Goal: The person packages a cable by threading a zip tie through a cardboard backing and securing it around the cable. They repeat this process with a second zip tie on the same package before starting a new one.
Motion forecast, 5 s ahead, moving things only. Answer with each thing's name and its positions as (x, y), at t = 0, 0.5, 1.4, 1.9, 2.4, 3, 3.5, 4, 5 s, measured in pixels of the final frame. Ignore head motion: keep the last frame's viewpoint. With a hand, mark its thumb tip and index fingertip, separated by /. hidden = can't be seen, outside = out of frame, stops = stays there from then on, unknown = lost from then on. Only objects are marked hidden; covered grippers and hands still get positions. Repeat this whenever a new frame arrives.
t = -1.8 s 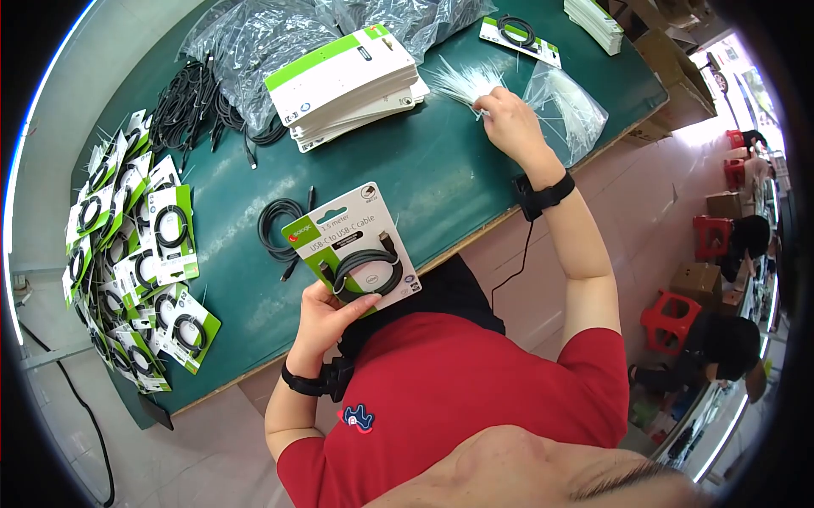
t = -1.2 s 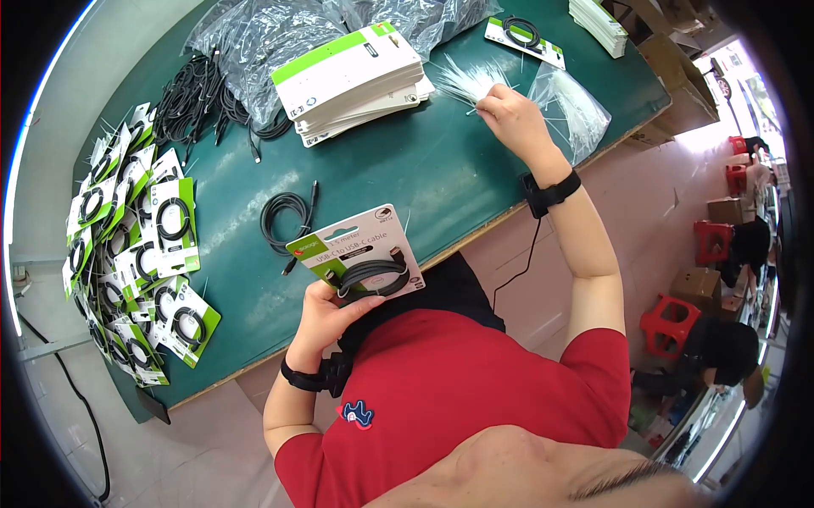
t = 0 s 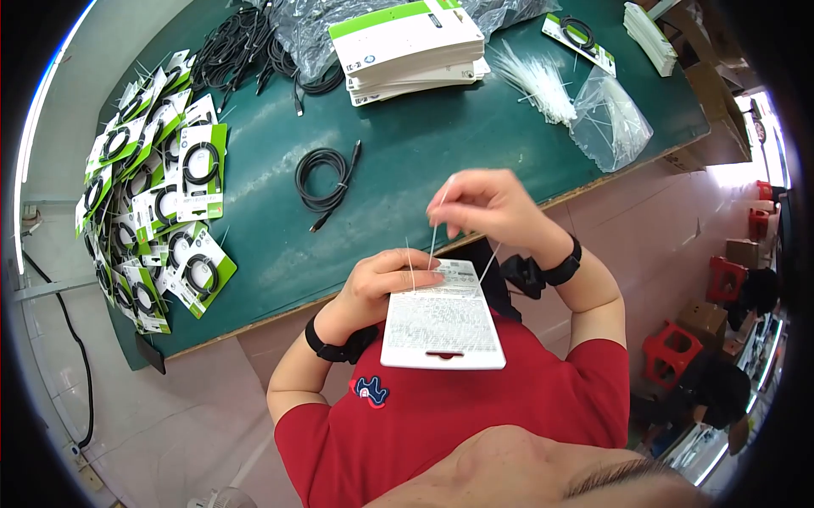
green and white card with attached black cable: (441, 317) (432, 326) (433, 313) (380, 199) (379, 175) (443, 238) (450, 235) (382, 190) (368, 188)
white zip tie: (436, 225) (443, 213) (436, 213) (424, 219) (410, 227) hidden hidden (428, 240) (401, 210)
left hand: (427, 299)/(438, 276) (423, 303)/(433, 287) (424, 291)/(434, 269) (409, 253)/(404, 226) (404, 232)/(394, 205) (394, 240)/(397, 217) (395, 239)/(402, 216) (400, 226)/(397, 207) (390, 212)/(389, 200)
right hand: (440, 220)/(435, 216) (441, 207)/(438, 209) (431, 227)/(429, 229) (446, 177)/(442, 171) (419, 230)/(417, 224) (437, 225)/(420, 228) (441, 211)/(406, 213) (427, 239)/(421, 238) (413, 210)/(416, 208)

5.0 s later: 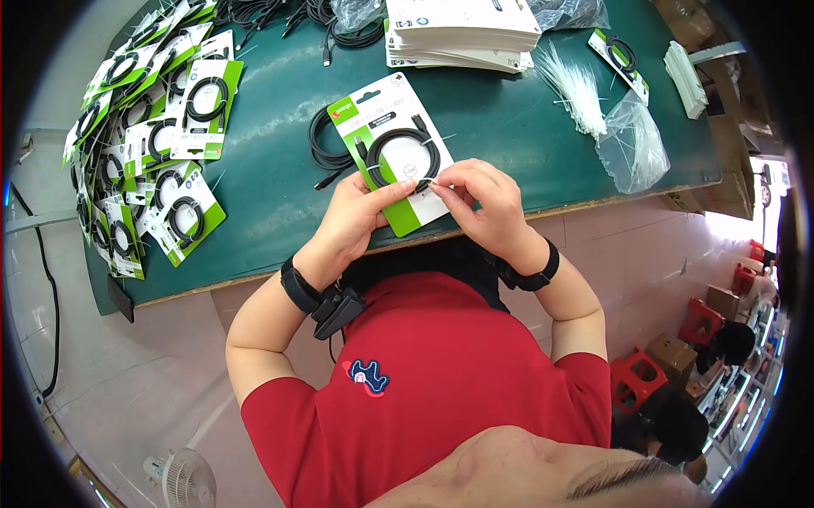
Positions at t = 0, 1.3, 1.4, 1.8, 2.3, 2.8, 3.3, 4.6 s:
green and white card with attached black cable: (393, 152) (390, 154) (390, 154) (395, 155) (414, 164) (423, 172) (396, 175) hidden
white zip tie: (426, 183) (416, 186) (415, 187) (411, 193) (424, 211) (431, 224) (402, 223) hidden
coiled black cable: (327, 141) (327, 141) (327, 141) (327, 141) (327, 141) (327, 141) (327, 141) (341, 127)
left hand: (412, 183)/(410, 170) (404, 180)/(406, 171) (405, 181)/(407, 172) (402, 186)/(406, 171) (409, 198)/(418, 182) (416, 216)/(429, 196) (388, 210)/(394, 186) (357, 152)/(356, 124)
right hand: (438, 186)/(444, 184) (427, 193)/(431, 189) (427, 196)/(430, 192) (462, 182)/(464, 163) (454, 211)/(455, 194) (451, 220)/(462, 207) (453, 205)/(458, 197) (464, 203)/(471, 201)

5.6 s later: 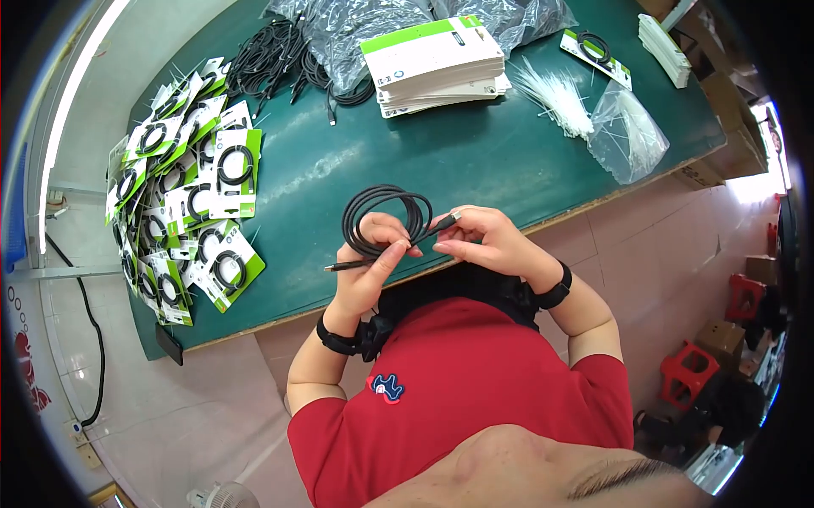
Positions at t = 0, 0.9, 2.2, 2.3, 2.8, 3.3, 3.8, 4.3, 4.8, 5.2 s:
coiled black cable: (387, 221) (422, 264) (424, 157) (432, 155) (449, 149) (463, 149) (448, 156) (448, 167) (441, 161) (444, 159)
left hand: (398, 244)/(404, 247) (400, 243)/(389, 278) (405, 171)/(390, 140) (401, 159)/(398, 134) (416, 138)/(424, 113) (410, 145)/(427, 123) (398, 142)/(420, 116) (410, 148)/(432, 123) (394, 151)/(411, 127) (395, 153)/(411, 130)
right hand: (441, 249)/(432, 231) (418, 232)/(400, 215) (439, 151)/(431, 153) (457, 141)/(444, 127) (503, 122)/(463, 105) (523, 120)/(484, 104) (470, 121)/(450, 113) (468, 129)/(448, 120) (488, 121)/(452, 114) (493, 117)/(452, 115)

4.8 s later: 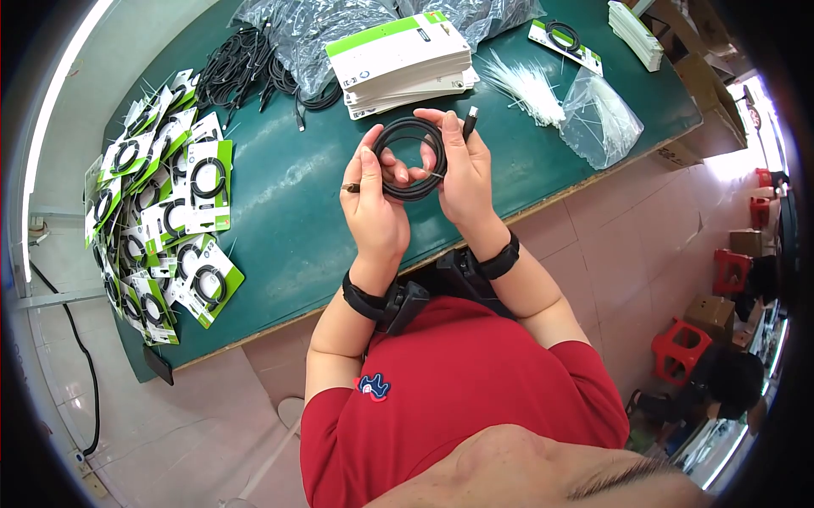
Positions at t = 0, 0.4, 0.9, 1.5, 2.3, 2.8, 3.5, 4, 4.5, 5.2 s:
coiled black cable: (410, 159) (413, 156) (415, 181) (413, 193) (407, 191) (409, 199) (408, 208) (407, 210) (404, 206) (420, 237)
left hand: (362, 152)/(378, 126) (363, 154)/(379, 129) (383, 165)/(398, 141) (384, 163)/(406, 152) (379, 166)/(390, 152) (380, 176)/(394, 166) (375, 172)/(399, 171) (379, 167)/(400, 179) unknown
right hand: (455, 115)/(419, 110) (460, 110)/(419, 112) (430, 132)/(407, 145) (420, 152)/(426, 186) (425, 149)/(428, 191) (421, 150)/(433, 196) (418, 159)/(433, 203) (417, 169)/(431, 211) (421, 237)/(421, 221) (454, 256)/(457, 251)

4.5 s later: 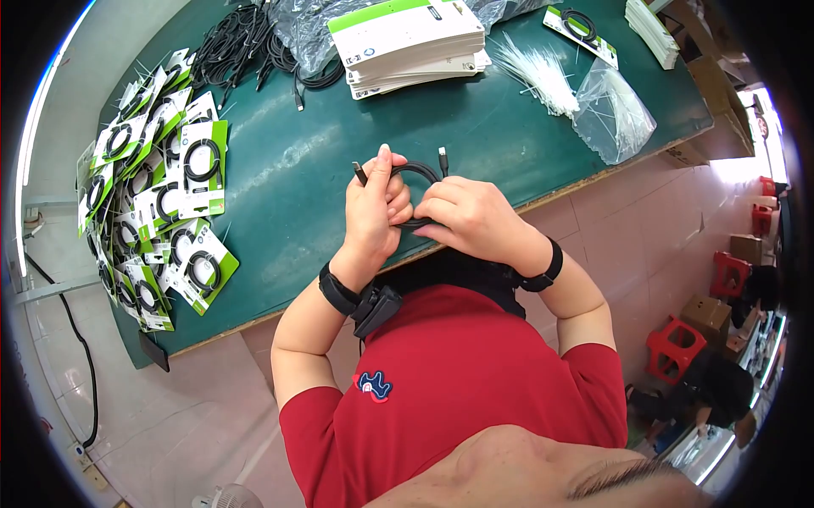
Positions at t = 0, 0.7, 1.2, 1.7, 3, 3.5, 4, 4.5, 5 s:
coiled black cable: (408, 194) (424, 228) (485, 172) (523, 156) (417, 216) (416, 212) (418, 216) (416, 214) (405, 192)
green and white backing card: (404, 28) (404, 28) (404, 28) (410, 11) (424, 217) (425, 215) (435, 217) (433, 219) (432, 195)
white zip tie: hidden hidden hidden hidden hidden hidden hidden (524, 75) (514, 112)
right hand: (425, 227)/(426, 211) (460, 249)/(463, 244) (490, 218)/(491, 206) (521, 197)/(527, 183) (444, 243)/(438, 234) (448, 251)/(437, 232) (509, 121)/(502, 112) (531, 79)/(530, 77) (534, 87)/(534, 84)

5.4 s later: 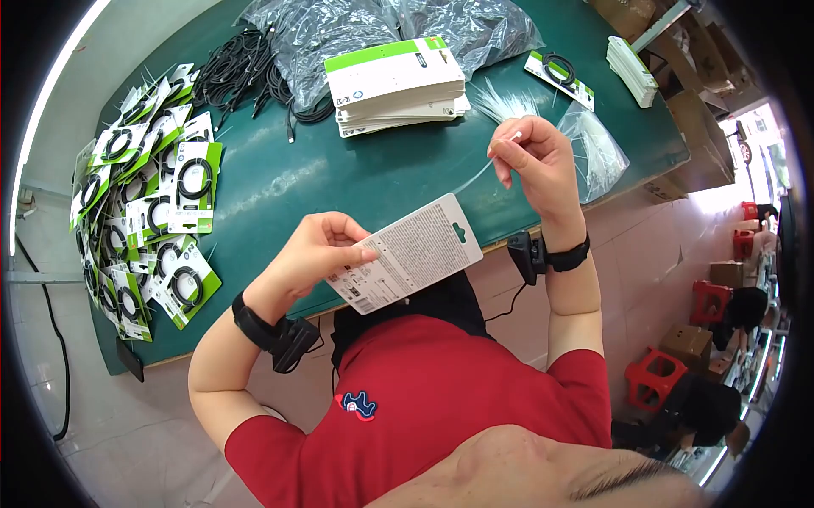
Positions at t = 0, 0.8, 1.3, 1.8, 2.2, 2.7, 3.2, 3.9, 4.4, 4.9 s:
green and white backing card: (404, 255) (408, 276) (406, 273) (407, 276) (404, 291) (399, 304) (400, 314) (401, 311) (428, 316) (426, 314)
white zip tie: (486, 166) (409, 220) (407, 220) (404, 232) (396, 250) hidden hidden hidden (401, 283) (419, 295)
left hand: (371, 253)/(365, 244) (391, 267)/(385, 260) (390, 265)/(384, 256) (390, 267)/(386, 258) (390, 276)/(388, 266) (390, 289)/(388, 279) (398, 299)/(389, 290) (396, 292)/(388, 287) (390, 326)/(387, 321) (391, 324)/(393, 322)
right hand: (496, 145)/(505, 149) (410, 213)/(421, 208) (408, 214)/(418, 208) (406, 224)/(414, 218) (396, 256)/(395, 247) (408, 280)/(400, 274) (409, 293)/(400, 289) (416, 288)/(400, 286) (444, 279)/(431, 272) (426, 297)/(423, 291)

